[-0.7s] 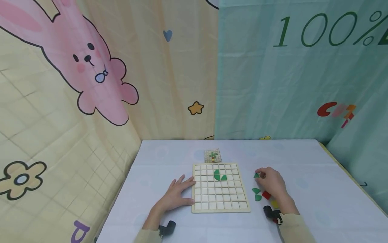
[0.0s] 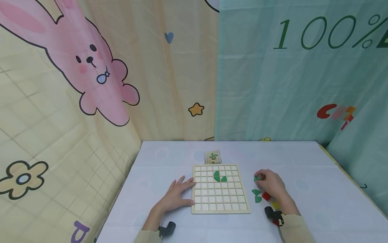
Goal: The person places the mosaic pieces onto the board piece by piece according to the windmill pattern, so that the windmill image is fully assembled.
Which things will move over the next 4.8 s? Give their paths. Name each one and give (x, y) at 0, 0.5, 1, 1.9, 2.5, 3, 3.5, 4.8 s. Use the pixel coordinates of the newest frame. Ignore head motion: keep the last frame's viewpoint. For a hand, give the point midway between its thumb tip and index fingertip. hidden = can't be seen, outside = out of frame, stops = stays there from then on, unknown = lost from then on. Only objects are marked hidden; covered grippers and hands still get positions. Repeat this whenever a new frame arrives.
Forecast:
green quarter-circle mosaic piece: (257, 178) (257, 179) (255, 179) (254, 177) (251, 176) (248, 174) (243, 174) (232, 178)
right hand: (256, 181) (255, 181) (254, 180) (253, 179) (250, 176) (247, 175) (242, 174) (230, 177)

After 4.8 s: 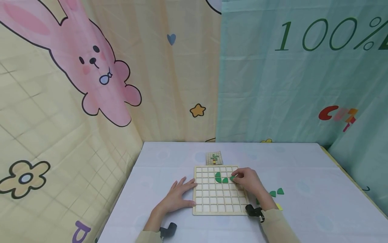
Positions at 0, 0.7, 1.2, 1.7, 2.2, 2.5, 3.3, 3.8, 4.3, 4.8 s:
right hand: (232, 178) (231, 180) (230, 181) (230, 182) (229, 183) (230, 182) (236, 178) (242, 179) (247, 179) (256, 181)

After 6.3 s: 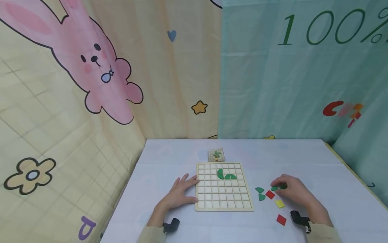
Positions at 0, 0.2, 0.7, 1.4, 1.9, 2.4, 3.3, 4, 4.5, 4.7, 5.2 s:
green quarter-circle mosaic piece: (275, 188) (275, 188) (276, 187) (277, 185) (277, 182) (277, 182) (270, 178) (260, 175) (255, 175) (254, 175) (249, 174)
right hand: (273, 191) (273, 190) (275, 190) (275, 187) (275, 185) (274, 185) (267, 180) (258, 178) (254, 176) (252, 175) (247, 174)

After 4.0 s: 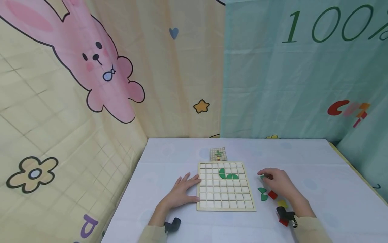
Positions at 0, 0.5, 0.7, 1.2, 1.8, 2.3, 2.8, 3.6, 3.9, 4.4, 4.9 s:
green quarter-circle mosaic piece: (263, 175) (258, 175) (256, 175) (251, 174) (242, 175) (237, 176) (234, 177) (227, 179) (225, 181) stops
right hand: (260, 178) (256, 176) (254, 175) (249, 174) (240, 176) (236, 178) (234, 178) (227, 179) (224, 180) stops

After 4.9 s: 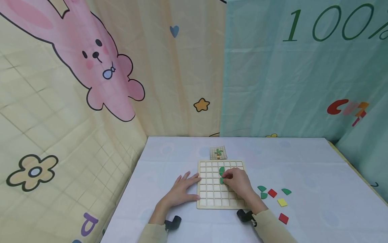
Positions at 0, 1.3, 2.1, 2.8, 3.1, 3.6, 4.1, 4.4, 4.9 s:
right hand: (221, 180) (226, 177) (239, 175) (251, 177) (254, 180) (259, 185) (260, 188) stops

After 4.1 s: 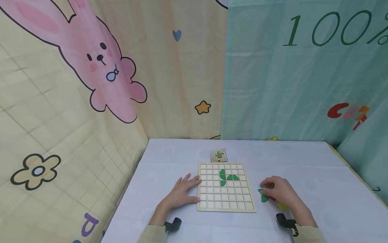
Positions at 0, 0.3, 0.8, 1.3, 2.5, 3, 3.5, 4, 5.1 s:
green quarter-circle mosaic piece: (261, 191) (261, 191) (261, 191) (260, 190) (257, 187) (252, 181) (245, 179) (235, 180) (224, 180)
right hand: (261, 191) (260, 192) (260, 192) (258, 192) (255, 187) (250, 182) (243, 179) (234, 179) (221, 179)

